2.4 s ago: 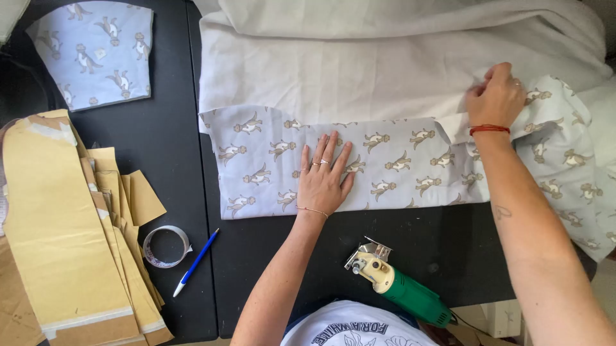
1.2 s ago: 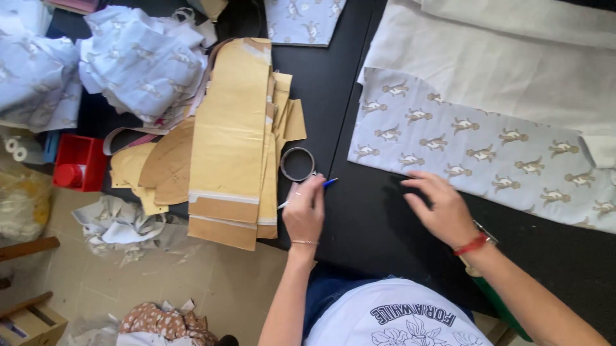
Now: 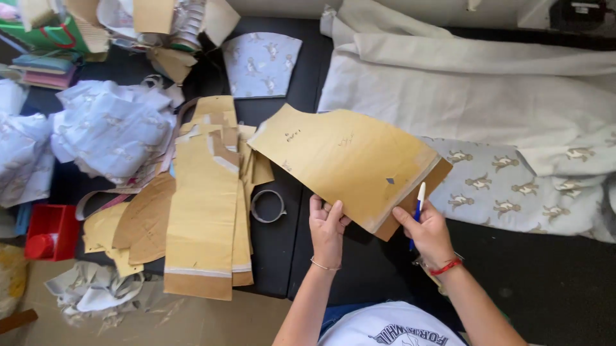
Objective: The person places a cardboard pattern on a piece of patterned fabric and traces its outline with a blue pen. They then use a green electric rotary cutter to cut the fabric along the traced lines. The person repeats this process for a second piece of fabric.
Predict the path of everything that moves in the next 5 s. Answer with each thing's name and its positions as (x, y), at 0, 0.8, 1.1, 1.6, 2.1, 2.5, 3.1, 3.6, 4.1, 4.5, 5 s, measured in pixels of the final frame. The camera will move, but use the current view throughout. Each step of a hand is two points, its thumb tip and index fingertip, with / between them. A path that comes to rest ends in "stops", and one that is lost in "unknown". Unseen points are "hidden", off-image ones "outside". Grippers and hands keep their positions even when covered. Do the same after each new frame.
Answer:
blue pen with white cap: (418, 213) (529, 198) (529, 199) (552, 182) (565, 147) (550, 123) (538, 210) (544, 208) (577, 223) (576, 191) (576, 151)
tan cardboard pattern marked 6: (348, 163) (433, 168) (436, 166) (458, 145) (479, 95) (479, 95) (440, 147) (438, 155) (438, 155) (438, 155) (430, 160)
large dinosaur-print fabric with white backing: (472, 125) (472, 125) (472, 125) (489, 126) (489, 126) (484, 110) (488, 123) (489, 124) (501, 125) (491, 132) (494, 133)
left hand: (336, 203)/(330, 195) (340, 185)/(326, 173) (338, 184)/(331, 174) (338, 160)/(339, 148) (329, 118)/(325, 116) (330, 107)/(332, 92) (344, 180)/(336, 180) (332, 176)/(323, 171) (321, 180)/(319, 183) (364, 178)/(376, 173) (440, 200)/(441, 167)
right hand: (396, 209)/(408, 213) (511, 201)/(519, 206) (511, 200)/(522, 189) (539, 190)/(554, 177) (580, 159)/(574, 158) (554, 138)/(553, 120) (513, 210)/(527, 204) (529, 208)/(538, 197) (554, 221)/(565, 225) (559, 188)/(562, 191) (562, 154)/(570, 139)

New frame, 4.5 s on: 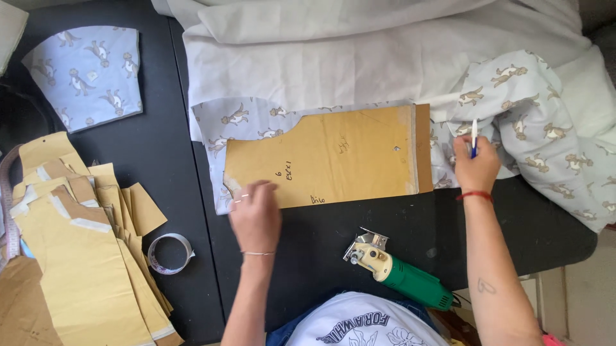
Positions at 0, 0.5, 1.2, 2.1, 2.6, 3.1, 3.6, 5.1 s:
blue pen with white cap: (474, 140) (467, 103) (430, 143) (437, 144) (444, 144) (250, 172) (224, 157) (320, 109)
large dinosaur-print fabric with white backing: (395, 86) (397, 87) (393, 71) stops
left hand: (264, 196)/(275, 187) (352, 190)/(345, 156) (351, 199)/(334, 161) (338, 199)/(327, 162) (331, 193)/(316, 164) (291, 197)/(274, 182) (289, 198)/(272, 179) (291, 204)/(251, 148)
right hand: (459, 142)/(462, 143) (455, 110)/(461, 90) (406, 156)/(425, 157) (409, 154)/(428, 145) (419, 146)/(429, 145) (229, 191)/(225, 180) (212, 179)/(214, 175) (298, 117)/(300, 115)

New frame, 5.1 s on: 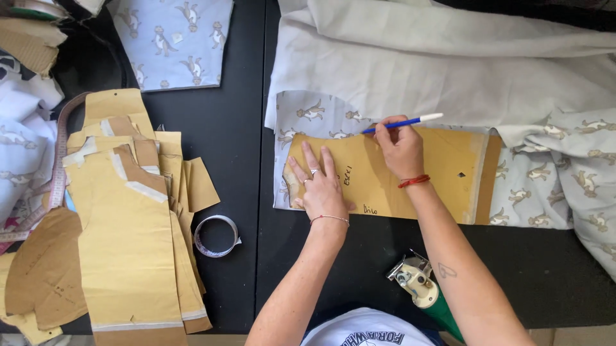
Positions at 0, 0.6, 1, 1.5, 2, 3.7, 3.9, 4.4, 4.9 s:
blue pen with white cap: (401, 123) (468, 132) (541, 148) (512, 206) (520, 280) stops
tan cardboard pattern marked 6: (393, 175) (393, 175) (393, 175) (393, 175) (384, 179) outside outside hidden hidden
green electric rotary cutter: (428, 298) (428, 298) (428, 298) (428, 298) (428, 298) (428, 298) (428, 298) (439, 299) (500, 296)
left hand: (350, 212)/(324, 148) (357, 214)/(332, 147) (380, 187)/(383, 160) (462, 235)/(491, 171) (487, 227)/(506, 210) outside outside outside/(393, 336) (451, 251)/(467, 239)
right hand: (380, 127)/(382, 126) (452, 127)/(453, 126) (529, 139)/(528, 138) (517, 193)/(521, 188) (520, 285)/(518, 298) outside outside (433, 322)/(460, 305) (502, 302)/(509, 292)

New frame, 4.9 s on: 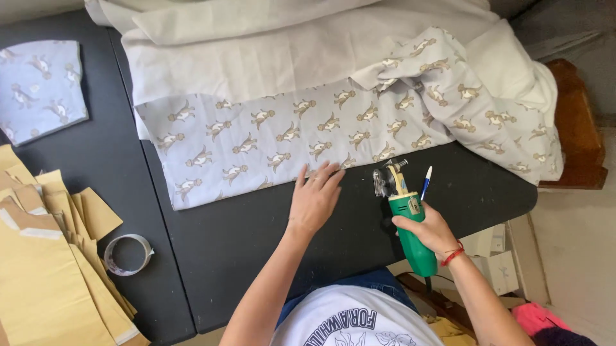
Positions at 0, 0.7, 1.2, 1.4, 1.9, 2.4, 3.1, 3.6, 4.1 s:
green electric rotary cutter: (408, 217) (402, 186) (393, 146) (389, 128) (404, 98) (404, 67) (349, 70) (296, 77) (270, 65)
left hand: (337, 190)/(342, 173) (356, 176)/(361, 154) (355, 174)/(360, 151) (355, 173)/(358, 149) (355, 169)/(357, 148) (353, 164)/(354, 146) (247, 166)/(244, 146) (244, 171)/(236, 148) (235, 171)/(232, 154)
right hand: (395, 219)/(406, 209) (380, 178)/(394, 176) (369, 140)/(382, 142) (353, 122)/(371, 122) (386, 106)/(391, 103) (406, 80)/(390, 68) (350, 82)/(334, 68) (296, 96)/(290, 80) (280, 70)/(265, 68)

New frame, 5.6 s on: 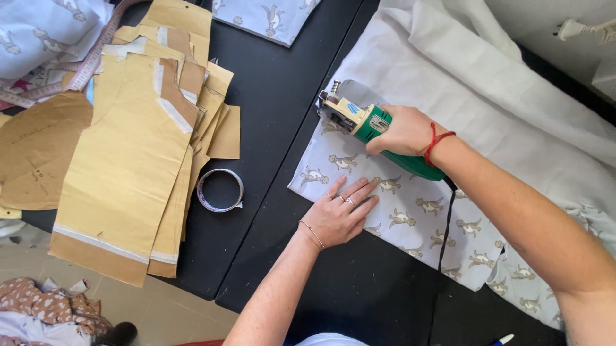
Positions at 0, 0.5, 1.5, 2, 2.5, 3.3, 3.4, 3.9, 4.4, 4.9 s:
green electric rotary cutter: (377, 130) (428, 233) outside outside (371, 344) (361, 313) (355, 322) (326, 339) (313, 311) (313, 313)
dinosaur-print fabric bodice piece: (399, 197) (399, 197) (417, 238) (409, 238) (407, 239) (402, 244) (400, 246) (392, 251) (393, 257) (391, 263)
small fabric scrap: hidden hidden hidden hidden hidden hidden hidden (300, 283) (298, 272) (190, 324)
left hand: (367, 217)/(378, 198) (340, 238)/(344, 236) (322, 325)/(332, 318) (315, 322)/(326, 314) (317, 318)/(325, 313) (317, 303)/(311, 304) (307, 306)/(302, 305) (297, 308)/(291, 305) (296, 310)/(287, 308) (154, 325)/(152, 326)
right hand: (367, 157)/(374, 130) (402, 249)/(419, 215) outside outside/(381, 344) outside/(375, 323) (348, 329)/(365, 290) (344, 335)/(362, 299) (309, 329)/(334, 314) (299, 295)/(321, 289) (301, 322)/(316, 297)

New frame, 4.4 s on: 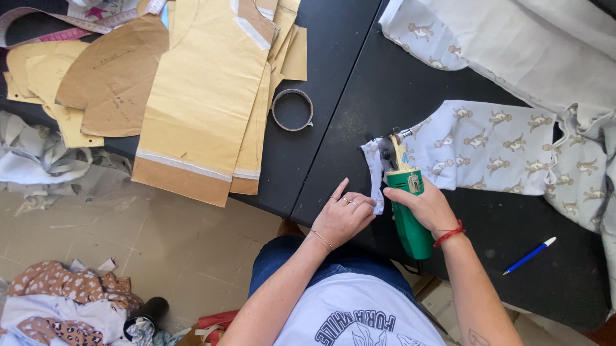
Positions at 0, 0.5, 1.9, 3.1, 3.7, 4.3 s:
green electric rotary cutter: (405, 195) (401, 205) (489, 244) (497, 221) stops
dinosaur-print fabric bodice piece: (467, 149) (469, 151) (470, 152) (359, 101) (359, 101) (453, 123)
dinosaur-print fabric bodice piece: hidden hidden outside outside (379, 92) (349, 111)
small fabric scrap: (374, 178) (289, 222) hidden hidden hidden hidden
left hand: (376, 211)/(367, 211) (256, 226)/(255, 226) (381, 131)/(366, 130) outside (298, 86)/(290, 68) (278, 102)/(244, 85)
right hand: (384, 191)/(400, 189) (381, 222)/(390, 203) (470, 258)/(505, 250) (332, 172)/(332, 156) (445, 138)/(461, 130) (429, 156)/(441, 156)

